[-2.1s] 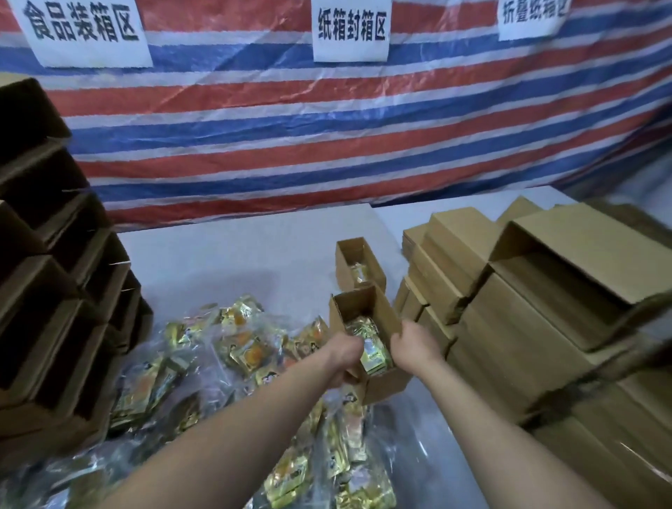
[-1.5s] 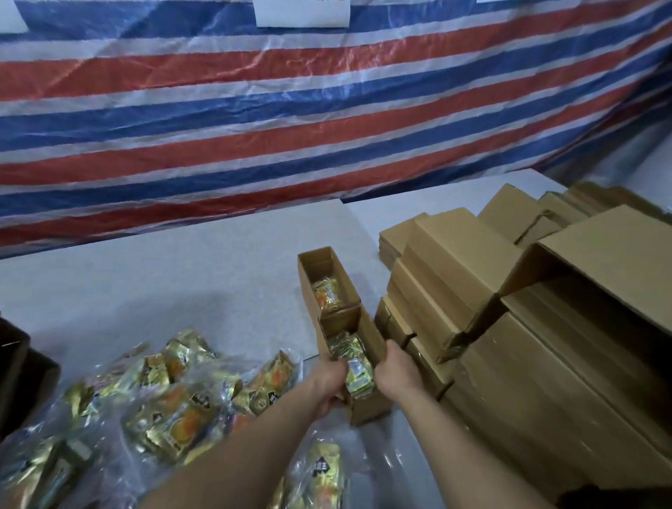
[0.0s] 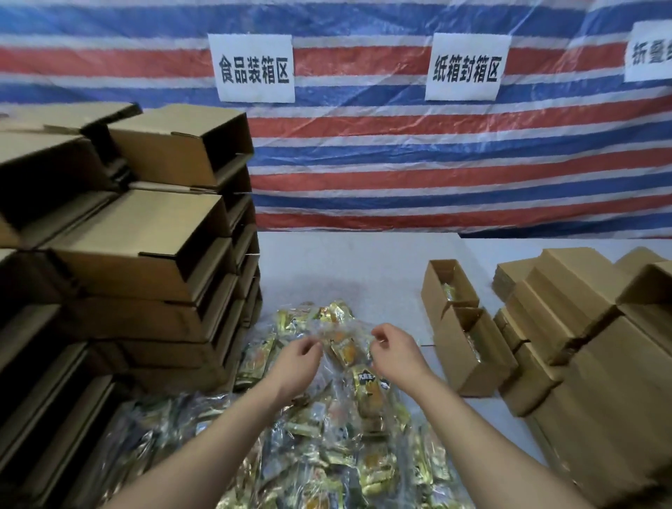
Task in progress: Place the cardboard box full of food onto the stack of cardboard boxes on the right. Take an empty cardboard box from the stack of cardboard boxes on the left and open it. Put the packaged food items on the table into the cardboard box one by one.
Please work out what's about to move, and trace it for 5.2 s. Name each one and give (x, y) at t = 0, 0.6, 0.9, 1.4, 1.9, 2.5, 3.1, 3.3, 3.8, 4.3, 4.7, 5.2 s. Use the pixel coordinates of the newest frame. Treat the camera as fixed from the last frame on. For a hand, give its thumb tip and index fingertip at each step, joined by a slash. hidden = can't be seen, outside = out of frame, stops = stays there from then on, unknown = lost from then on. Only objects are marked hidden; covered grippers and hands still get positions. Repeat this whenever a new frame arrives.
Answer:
small open cardboard box: (47, 187) (47, 187) (47, 187) (24, 193) (87, 167) (296, 224) (323, 397) (313, 465) (311, 468) (312, 463) (319, 416) (319, 416)
left hand: (320, 342)/(328, 346) (184, 253)/(193, 245) (102, 196)/(94, 176) (11, 186)/outside outside (205, 170)/(229, 154) (276, 339)/(287, 335) (278, 408)/(282, 408) (281, 414)/(285, 413) (290, 388)/(290, 400) (319, 334)/(319, 339) (353, 349)/(340, 327)
right hand: (374, 341)/(370, 333) (259, 285)/(259, 276) (217, 260)/(210, 253) (217, 250)/(216, 242) (236, 172)/(236, 160) (327, 180)/(316, 137) (339, 353)/(350, 359) (329, 417)/(337, 423) (335, 424)/(343, 431) (325, 402)/(342, 413) (354, 340)/(366, 369) (370, 330)/(373, 351)

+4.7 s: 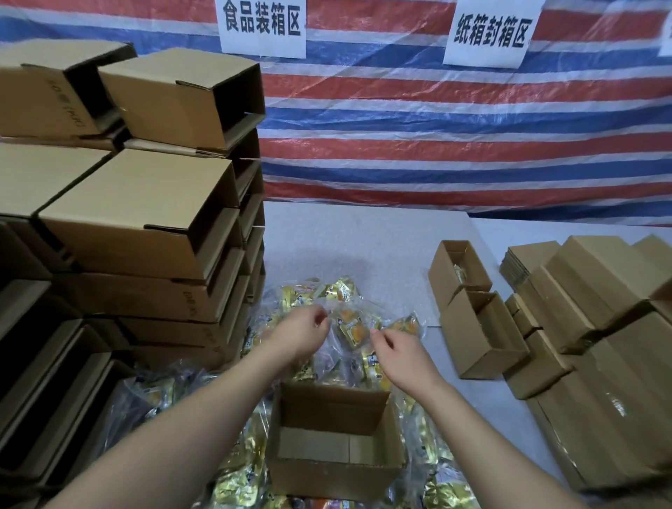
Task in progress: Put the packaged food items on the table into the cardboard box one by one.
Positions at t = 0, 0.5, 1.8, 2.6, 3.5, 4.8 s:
clear bag of gold snack packets: (352, 326) (352, 328) (383, 238) (382, 243) (394, 268) (315, 443)
left hand: (331, 317)/(330, 322) (361, 331)/(347, 307) (384, 236)/(358, 212) (335, 222)/(358, 228) (386, 271)/(357, 221) (285, 386)/(296, 402)
right hand: (371, 326)/(383, 357) (386, 316)/(388, 338) (395, 220)/(375, 229) (418, 222)/(386, 224) (391, 260)/(365, 256) (315, 452)/(310, 430)

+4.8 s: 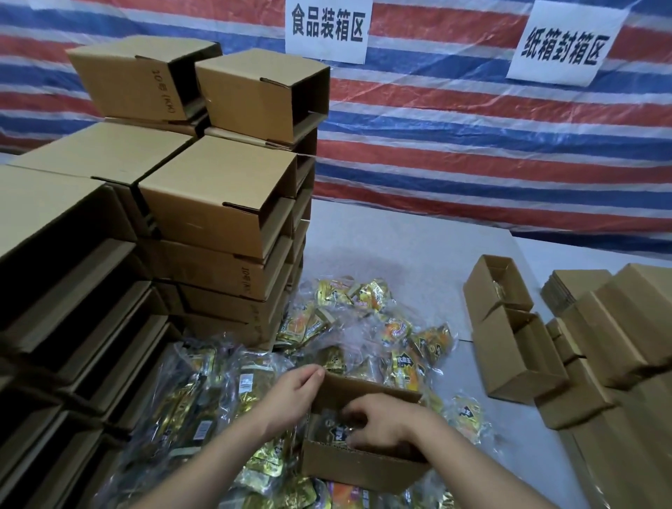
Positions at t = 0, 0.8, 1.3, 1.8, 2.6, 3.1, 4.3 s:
clear bag of gold snack packets: (302, 325) (302, 325) (302, 325) (311, 318) (313, 314) (376, 278) (452, 311)
left hand: (324, 369)/(332, 385) (324, 371)/(334, 380) (330, 351)/(333, 376) (322, 321)/(316, 312) (309, 310)/(310, 313) (369, 259)/(368, 274) (357, 332)/(362, 324)
right hand: (344, 436)/(339, 416) (376, 354)/(373, 371) (383, 370)/(390, 402) (388, 326)/(392, 344) (380, 318)/(378, 330) (395, 261)/(369, 281) (440, 281)/(437, 271)

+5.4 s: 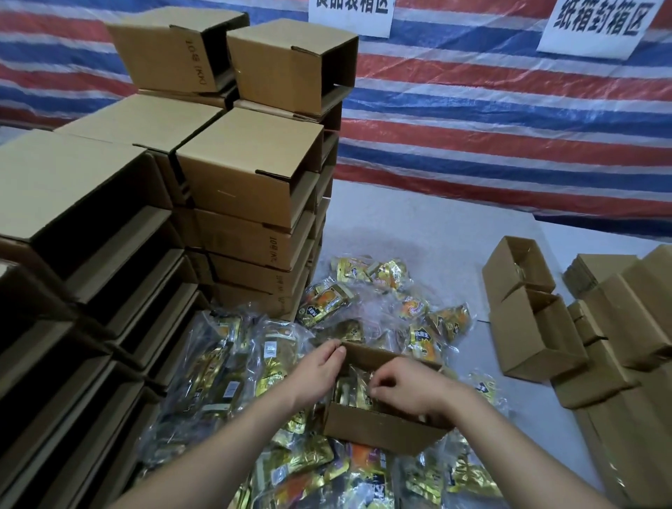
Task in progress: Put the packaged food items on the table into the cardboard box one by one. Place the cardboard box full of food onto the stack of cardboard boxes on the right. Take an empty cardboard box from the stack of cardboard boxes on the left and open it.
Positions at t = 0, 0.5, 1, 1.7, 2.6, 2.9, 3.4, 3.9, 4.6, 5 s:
small open cardboard box: (385, 402) (384, 401) (385, 400) (496, 350) (579, 403) (575, 407) (567, 400) (574, 398) stops
clear bag of gold snack packets: (359, 390) (375, 393) (375, 393) (503, 343) (580, 404) (577, 406) (566, 400) stops
left hand: (344, 345)/(352, 348) (341, 344)/(350, 348) (342, 343)/(351, 349) (502, 310)/(463, 296) (575, 429)/(565, 413) (572, 427)/(564, 412) (568, 413)/(537, 389) (492, 341)/(479, 332) (390, 236)/(393, 232) (347, 65)/(346, 67)
right hand: (366, 389)/(367, 397) (378, 353)/(376, 365) (390, 363)/(396, 369) (537, 338)/(544, 352) (622, 421)/(621, 423) (614, 419)/(613, 420) (598, 408)/(600, 416) (596, 364)/(601, 371) (437, 233)/(434, 237) (375, 110)/(399, 65)

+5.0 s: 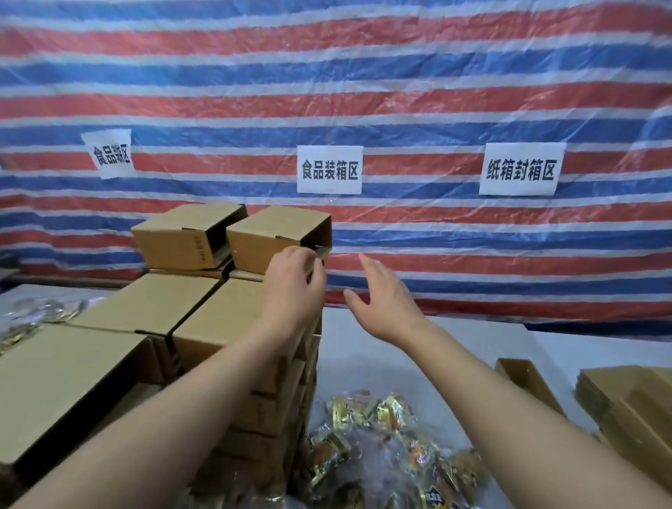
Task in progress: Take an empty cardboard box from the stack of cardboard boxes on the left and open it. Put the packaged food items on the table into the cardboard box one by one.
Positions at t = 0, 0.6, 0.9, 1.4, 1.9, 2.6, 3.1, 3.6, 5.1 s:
small open cardboard box: (278, 236) (279, 238) (321, 207) (421, 296) outside outside outside stops
clear bag of gold snack packets: outside outside outside outside outside outside outside outside (451, 459)
left hand: (317, 257)/(317, 256) (301, 243)/(301, 228) (300, 176)/(310, 174) (371, 235)/(389, 241) outside outside (422, 474)/(437, 462) outside (416, 428)/(398, 386)
right hand: (344, 286)/(360, 249) (339, 246)/(355, 207) (359, 199)/(376, 160) (442, 248)/(450, 255) outside outside (450, 483)/outside (485, 471)/(476, 495) (447, 408)/(433, 408)

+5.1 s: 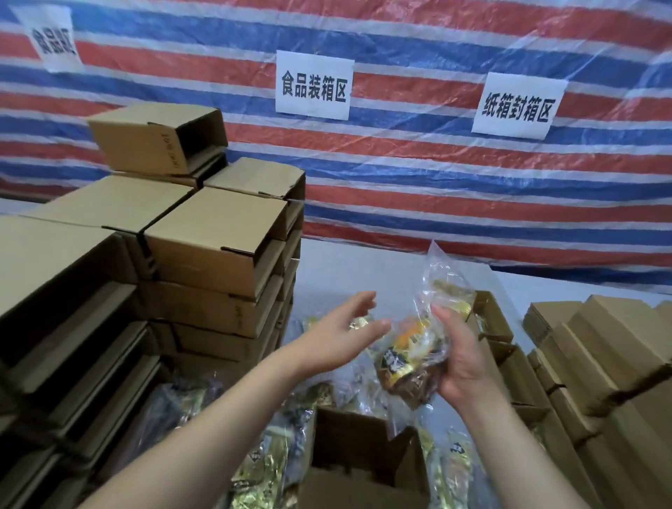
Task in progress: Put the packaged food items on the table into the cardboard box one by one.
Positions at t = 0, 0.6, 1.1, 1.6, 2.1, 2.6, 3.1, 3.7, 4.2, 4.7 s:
small open cardboard box: (364, 464) (361, 489) (357, 484) (365, 494) (368, 492) (366, 486) (371, 483) stops
clear bag of gold snack packets: (420, 346) (333, 444) (327, 470) (332, 482) (343, 485) (340, 481) (362, 482) stops
clear bag of gold snack packets: (317, 398) (317, 398) (317, 398) (317, 398) (317, 398) (317, 398) (317, 398) (317, 398) (324, 408) (327, 388)
left hand: (391, 323)/(376, 293) (316, 412)/(325, 426) (320, 414)/(326, 426) (327, 422)/(333, 433) (330, 426)/(335, 441) (326, 422)/(334, 434) (326, 417)/(334, 431) (325, 374)/(324, 380) (338, 399)/(329, 376) (340, 388)/(326, 389)
right hand: (422, 306)/(408, 307) (332, 467)/(330, 445) (316, 492)/(336, 475) (335, 507)/(340, 500) outside (346, 480)/(355, 490) (385, 386)/(385, 407) (386, 371)/(392, 394) (389, 367)/(389, 370) (384, 372)/(383, 367)

